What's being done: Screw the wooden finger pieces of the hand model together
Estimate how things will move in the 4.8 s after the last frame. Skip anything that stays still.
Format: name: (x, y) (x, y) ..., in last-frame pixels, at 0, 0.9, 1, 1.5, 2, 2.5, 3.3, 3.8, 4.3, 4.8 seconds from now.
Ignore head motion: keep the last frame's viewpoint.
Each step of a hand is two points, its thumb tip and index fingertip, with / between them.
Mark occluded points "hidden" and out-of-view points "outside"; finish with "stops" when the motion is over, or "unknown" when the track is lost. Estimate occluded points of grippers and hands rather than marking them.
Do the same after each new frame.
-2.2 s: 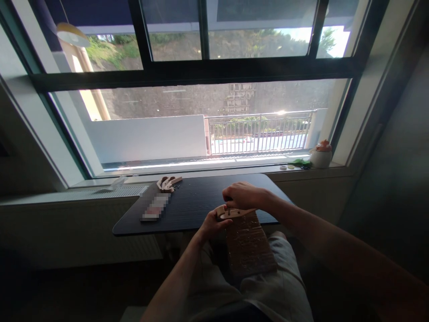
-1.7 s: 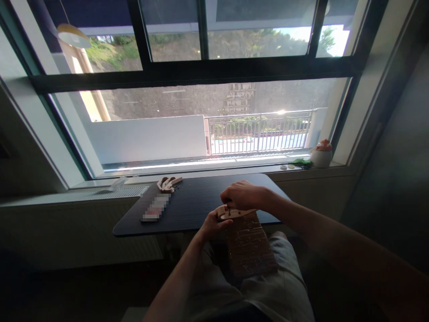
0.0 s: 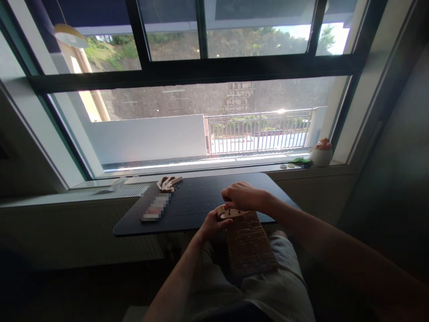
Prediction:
wooden hand model palm block with finger piece: (249, 241) (240, 224) (236, 218) (233, 207) (232, 205) (228, 204) (228, 204) (233, 203) stops
black-handled screwdriver: (227, 199) (241, 178) (245, 179) (252, 203) (254, 207) (238, 227) (232, 234) (238, 237) stops
left hand: (233, 221)/(231, 212) (227, 206)/(223, 199) (222, 202)/(217, 197) (207, 201)/(210, 204) (216, 205)/(215, 202) (217, 212)/(214, 204) (220, 212)/(216, 205) (228, 215)/(222, 207) stops
right hand: (227, 204)/(228, 203) (238, 178)/(240, 178) (245, 177)/(245, 179) (257, 201)/(257, 202) (257, 207)/(258, 206) (240, 234)/(237, 227) (236, 239)/(231, 233) (244, 243)/(239, 236) stops

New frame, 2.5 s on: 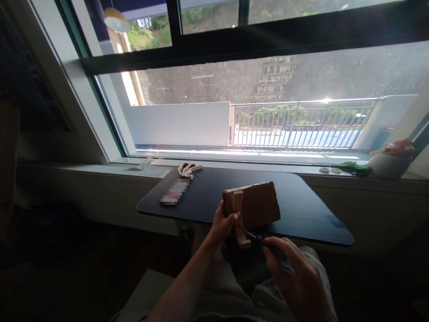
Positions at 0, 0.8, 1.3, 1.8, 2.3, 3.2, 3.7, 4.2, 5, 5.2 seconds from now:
black-handled screwdriver: (265, 243) (255, 248) (262, 253) (260, 252) (263, 253) (266, 253) (264, 254) (267, 254) (266, 255) (263, 253)
left hand: (237, 213)/(234, 203) (242, 215)/(236, 204) (250, 220)/(243, 208) stops
right hand: (267, 252)/(265, 243) (260, 256)/(255, 246) (269, 263)/(263, 251) (269, 265)/(259, 248) (269, 264)/(260, 246) (268, 258)/(266, 250) (268, 262)/(260, 247) (267, 259)/(263, 245) (266, 259)/(260, 243) (267, 261)/(258, 244)

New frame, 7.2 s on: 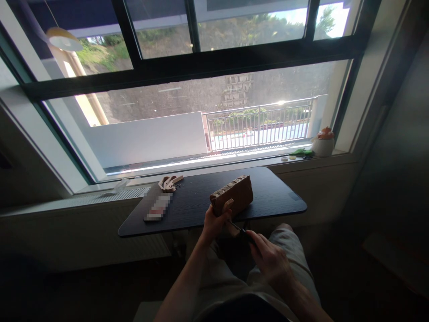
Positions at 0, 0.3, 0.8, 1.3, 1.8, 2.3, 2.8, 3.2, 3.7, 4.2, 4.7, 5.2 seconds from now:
right hand: (253, 245)/(247, 232) (252, 243)/(247, 232) (250, 242)/(243, 230) (250, 241)/(242, 230) (249, 240)/(243, 229) (248, 241)/(242, 229) (247, 241)/(240, 229) (247, 238)/(242, 228) (247, 239)/(241, 228) (246, 239)/(240, 226) stops

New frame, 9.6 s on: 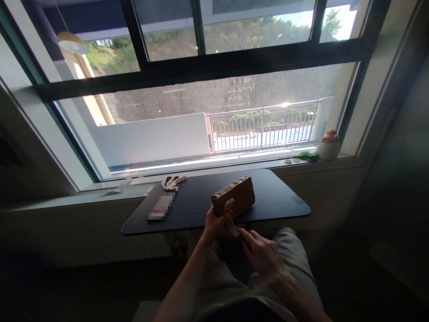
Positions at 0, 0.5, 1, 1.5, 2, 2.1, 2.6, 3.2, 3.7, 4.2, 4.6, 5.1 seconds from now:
right hand: (246, 240)/(238, 229) (245, 239)/(240, 229) (245, 239)/(238, 229) (245, 241)/(237, 229) (242, 237)/(237, 229) (243, 239)/(237, 229) (249, 240)/(243, 234) (251, 243)/(244, 234) (252, 241)/(247, 231) (252, 241)/(247, 231) (249, 241)/(241, 231) (251, 239)/(244, 229)

